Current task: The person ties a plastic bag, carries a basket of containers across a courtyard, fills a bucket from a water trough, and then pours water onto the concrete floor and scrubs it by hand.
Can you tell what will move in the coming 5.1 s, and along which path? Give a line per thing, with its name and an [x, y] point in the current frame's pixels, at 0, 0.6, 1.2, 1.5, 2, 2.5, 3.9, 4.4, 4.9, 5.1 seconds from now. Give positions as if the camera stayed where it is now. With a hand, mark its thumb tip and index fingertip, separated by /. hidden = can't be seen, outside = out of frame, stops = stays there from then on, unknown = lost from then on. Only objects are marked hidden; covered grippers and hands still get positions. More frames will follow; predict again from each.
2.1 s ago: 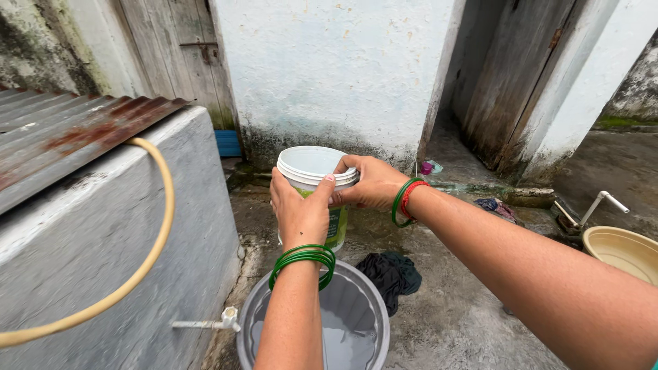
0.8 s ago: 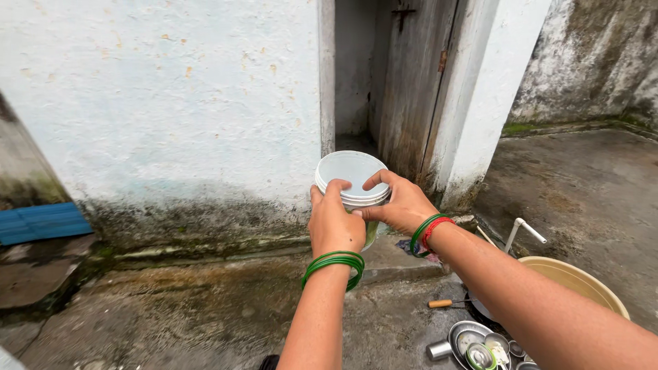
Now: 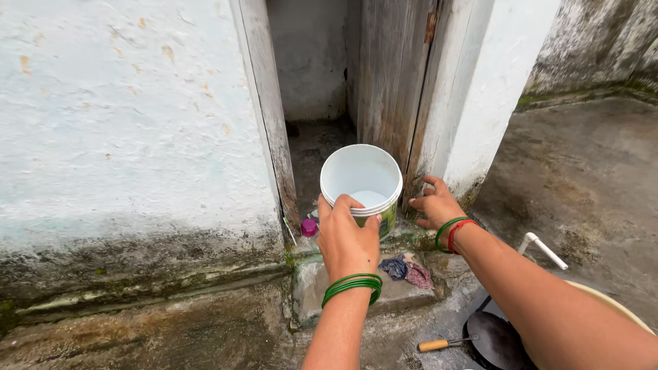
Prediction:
small white bucket with green label: [361, 190] [378, 182] [378, 245] [376, 255] [375, 244] [372, 194] [338, 91] [341, 56] [319, 30] [305, 27]
bundle of blue and maroon cloths: [405, 271] [405, 271] [405, 271] [415, 271] [405, 263] [393, 218] [361, 122] [358, 83] [334, 62] [321, 61]
left hand: [375, 219]/[357, 214] [384, 203]/[375, 197] [380, 259]/[376, 255] [377, 269]/[373, 265] [378, 257]/[373, 252] [374, 206]/[369, 201] [344, 105]/[337, 99] [347, 67]/[340, 62] [324, 41]/[318, 35] [311, 38]/[307, 34]
right hand: [413, 203]/[427, 176] [401, 211]/[412, 198] [391, 272]/[404, 253] [388, 277]/[399, 259] [405, 248]/[409, 242] [400, 195]/[394, 202] [368, 85]/[371, 100] [361, 51]/[351, 67] [334, 34]/[331, 47] [320, 34]/[317, 48]

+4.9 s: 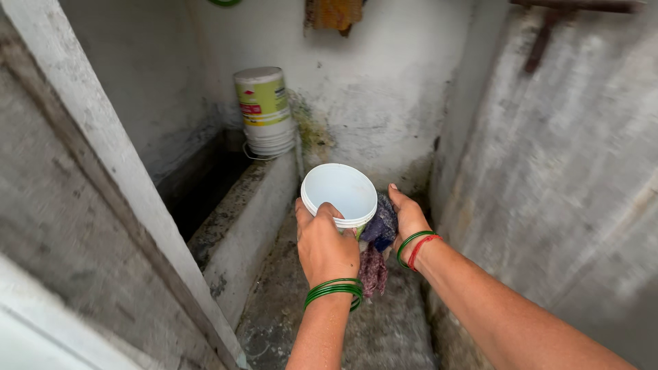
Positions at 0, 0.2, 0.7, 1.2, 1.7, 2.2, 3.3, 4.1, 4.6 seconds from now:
small white bucket with green label: [339, 201] [319, 170] [271, 138] [261, 111] [246, 91] [227, 76] [189, 92] [182, 133] [192, 179]
bundle of blue and maroon cloths: [378, 242] [356, 216] [305, 185] hidden hidden hidden hidden hidden hidden
left hand: [348, 232]/[335, 215] [328, 198]/[318, 188] [280, 155]/[271, 142] [275, 116]/[264, 111] [262, 95]/[230, 75] [242, 80]/[215, 62] [200, 96]/[184, 91] [192, 136]/[177, 133] [202, 184]/[183, 184]
right hand: [391, 185]/[385, 196] [366, 164]/[361, 178] [305, 146]/[293, 166] [275, 96]/[267, 115] [256, 86]/[251, 100] [237, 75]/[234, 86] [193, 91]/[185, 96] [196, 138]/[179, 133] [203, 181]/[191, 177]

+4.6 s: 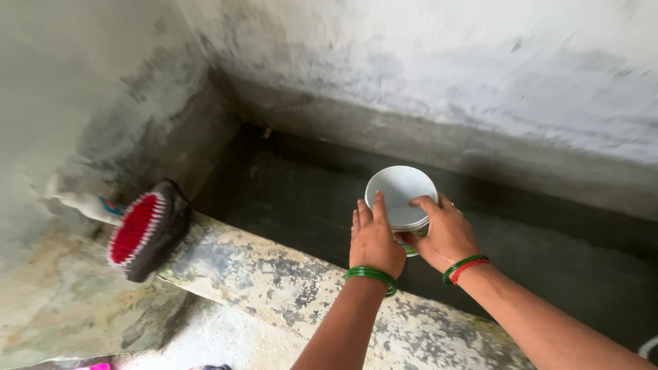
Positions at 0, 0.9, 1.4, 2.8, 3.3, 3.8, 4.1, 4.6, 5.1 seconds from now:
small white bucket with green label: [401, 206] [424, 245] [419, 251] [370, 197] [294, 174] [121, 257] outside outside outside
left hand: [393, 236]/[376, 190] [387, 254]/[371, 222] [387, 250]/[373, 222] [350, 220]/[340, 185] [279, 207]/[255, 162] [122, 298]/[70, 253] outside outside outside
right hand: [400, 236]/[412, 200] [403, 263]/[400, 233] [401, 262]/[395, 240] [369, 235]/[381, 205] [296, 223]/[294, 172] [149, 316]/[111, 256] outside outside outside

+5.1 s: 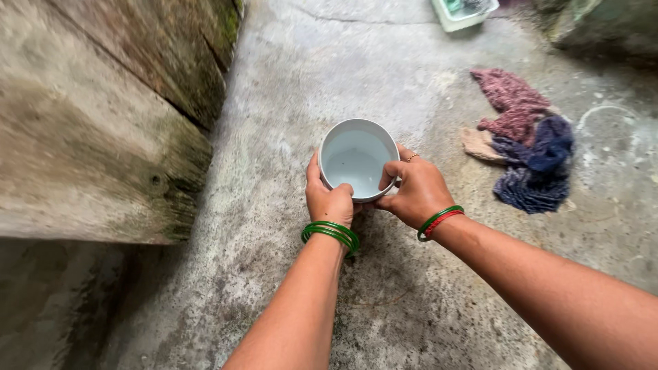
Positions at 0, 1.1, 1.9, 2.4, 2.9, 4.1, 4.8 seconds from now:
small white bucket with green label: [359, 161] [354, 167] [352, 169] [349, 164] [351, 173] [406, 148] [430, 139]
left hand: [348, 189]/[322, 149] [334, 194]/[313, 153] [336, 190]/[319, 156] [328, 177]/[310, 155] [373, 198]/[320, 195] [419, 172]/[416, 171] [490, 151]/[484, 136]
right hand: [373, 202]/[388, 189] [358, 192]/[374, 171] [367, 200]/[376, 167] [373, 206]/[372, 162] [427, 197]/[427, 150] [487, 123]/[470, 123] [475, 99]/[464, 97]

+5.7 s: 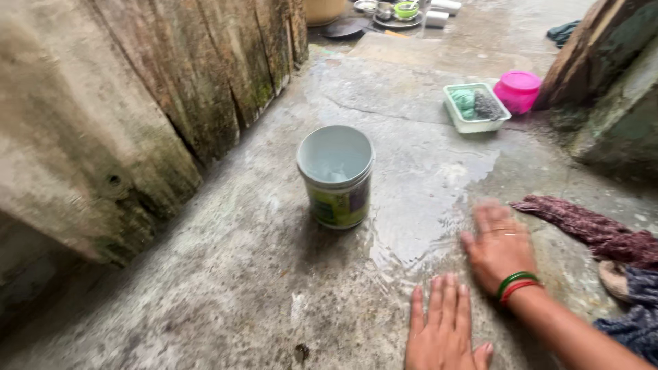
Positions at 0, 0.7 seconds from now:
left hand: [481, 330]/[447, 272] [377, 329]/[343, 276]
right hand: [457, 235]/[472, 201] [384, 269]/[402, 229]

